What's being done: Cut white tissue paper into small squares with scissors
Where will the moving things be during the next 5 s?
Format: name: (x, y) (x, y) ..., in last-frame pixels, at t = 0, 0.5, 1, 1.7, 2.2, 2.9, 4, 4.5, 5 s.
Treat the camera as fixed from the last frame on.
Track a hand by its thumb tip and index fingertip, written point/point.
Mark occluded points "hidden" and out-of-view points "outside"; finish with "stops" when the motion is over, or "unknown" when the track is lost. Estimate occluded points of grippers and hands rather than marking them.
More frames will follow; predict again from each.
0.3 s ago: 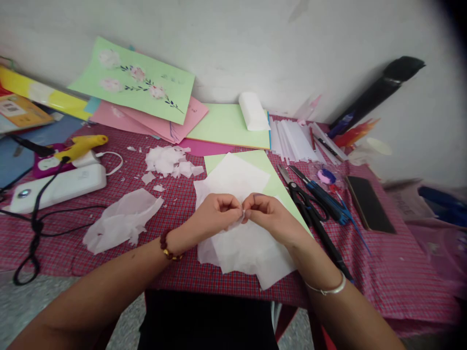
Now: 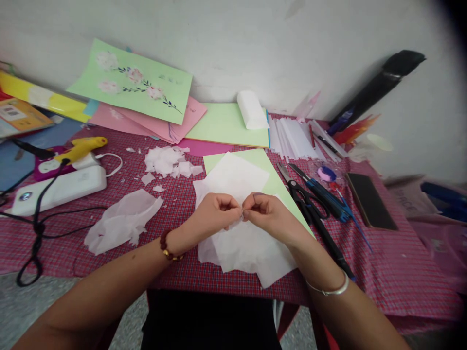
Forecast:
white tissue paper sheet: (241, 241) (240, 239) (240, 237) (238, 232) (242, 245) (235, 254) (251, 296) outside outside
left hand: (240, 214)/(240, 219) (236, 212)/(239, 216) (235, 206)/(235, 211) (230, 179)/(230, 196) (232, 246)/(231, 255) (231, 279)/(239, 292) (257, 337)/(253, 326) outside (249, 302)/(237, 315)
right hand: (243, 214)/(245, 216) (247, 212)/(249, 212) (241, 205)/(251, 212) (244, 203)/(257, 211) (266, 258)/(283, 270) (277, 290)/(288, 298) (269, 331)/outside (282, 323)/(286, 336) (278, 330)/outside

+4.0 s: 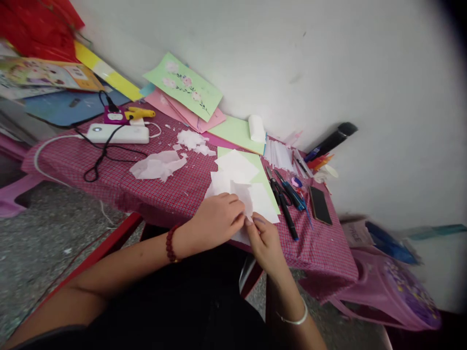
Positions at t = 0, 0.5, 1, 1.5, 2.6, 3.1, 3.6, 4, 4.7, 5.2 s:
white tissue paper sheet: (242, 202) (244, 231) (238, 236) (239, 240) (248, 226) (250, 212) (258, 227) (235, 218) (232, 223) (233, 224)
left hand: (242, 216)/(239, 218) (240, 219)/(235, 224) (239, 209)/(232, 213) (240, 214)/(228, 222) (243, 209)/(224, 211) (234, 204)/(216, 211) (244, 213)/(226, 220) (220, 237)/(209, 228) (217, 185)/(208, 195) (233, 194)/(214, 205)
right hand: (247, 220)/(249, 236) (254, 217)/(255, 223) (251, 221)/(252, 228) (247, 213)/(248, 218) (259, 210)/(256, 213) (267, 209)/(267, 207) (277, 208)/(280, 192) (246, 202)/(254, 218) (248, 207)/(257, 224) (249, 209)/(256, 223)

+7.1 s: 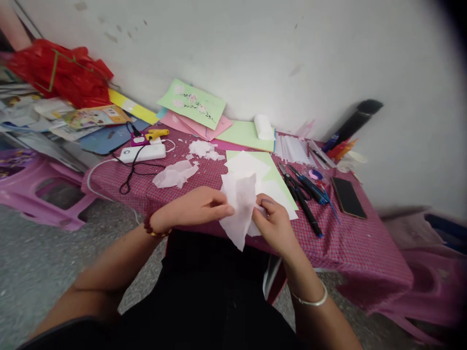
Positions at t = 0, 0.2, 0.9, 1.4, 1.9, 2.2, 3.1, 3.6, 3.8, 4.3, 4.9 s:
white tissue paper sheet: (240, 209) (238, 209) (240, 218) (246, 225) (240, 223) (238, 214) (241, 228) (245, 221) (246, 220) (249, 218) (249, 215)
left hand: (237, 214)/(224, 220) (248, 216)/(232, 218) (239, 211)/(232, 213) (237, 219)/(228, 226) (237, 197)/(227, 206) (233, 192)/(227, 206) (242, 204)/(239, 199) (239, 208)/(228, 212) (238, 205)/(227, 211) (243, 205)/(245, 207) (234, 203)/(233, 203)
right hand: (250, 207)/(251, 216) (245, 214)/(243, 221) (251, 213)/(253, 228) (250, 209)/(245, 205) (257, 204)/(254, 212) (257, 208)/(256, 211) (250, 208)/(252, 217) (252, 208)/(254, 209) (255, 204)/(261, 214) (262, 204)/(268, 215) (265, 204)/(268, 213)

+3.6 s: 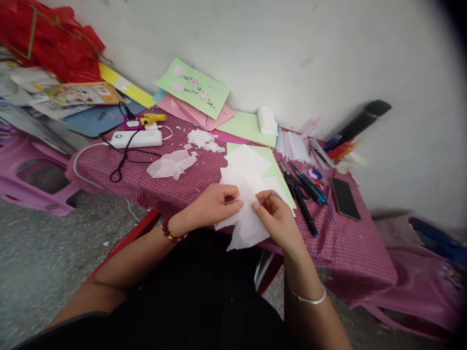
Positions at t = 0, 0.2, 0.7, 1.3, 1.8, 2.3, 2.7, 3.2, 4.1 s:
white tissue paper sheet: (245, 218) (247, 217) (249, 214) (249, 211) (253, 209) (243, 199) (248, 210) (246, 225) (242, 215)
left hand: (240, 203)/(229, 208) (239, 201)/(227, 206) (245, 201)/(246, 202) (235, 198)/(233, 197) (241, 216)/(236, 219) (239, 206)/(233, 208) (238, 210)/(244, 211) (244, 211)/(239, 215) (237, 204)/(230, 208)
right hand: (253, 204)/(255, 205) (256, 200)/(262, 211) (263, 200)/(269, 212) (267, 201)/(269, 210) (255, 183)/(255, 186) (248, 203)/(246, 201) (259, 193)/(258, 201) (252, 197)/(253, 203) (246, 213)/(245, 213)

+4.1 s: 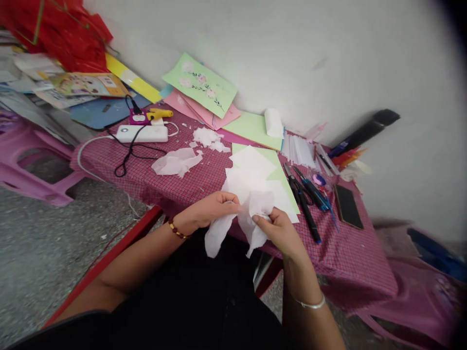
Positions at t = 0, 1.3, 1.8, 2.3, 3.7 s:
white tissue paper sheet: (248, 219) (251, 129) (249, 148) (260, 142) (266, 156)
left hand: (245, 208)/(237, 211) (240, 108)/(238, 108) (234, 139)/(237, 128) (252, 132)/(252, 127) (260, 137)/(258, 140)

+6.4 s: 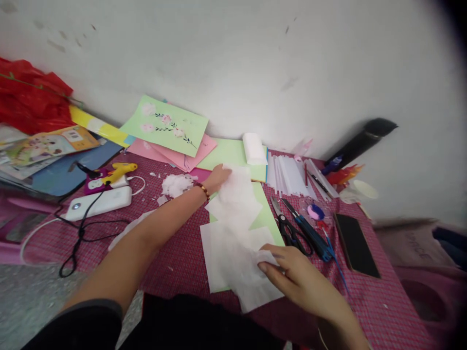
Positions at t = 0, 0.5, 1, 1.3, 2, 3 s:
white tissue paper sheet: (252, 267) (251, 282) (233, 223) (233, 230) (244, 224) (232, 279)
left hand: (236, 170)/(234, 167) (241, 303)/(242, 297) (218, 205)/(213, 208) (216, 173)/(212, 176) (240, 209)/(240, 212) (216, 260)/(213, 253)
right hand: (260, 262)/(266, 279) (247, 264)/(252, 275) (246, 215)/(244, 223) (248, 221)/(237, 224) (247, 210)/(251, 221) (294, 248)/(295, 234)

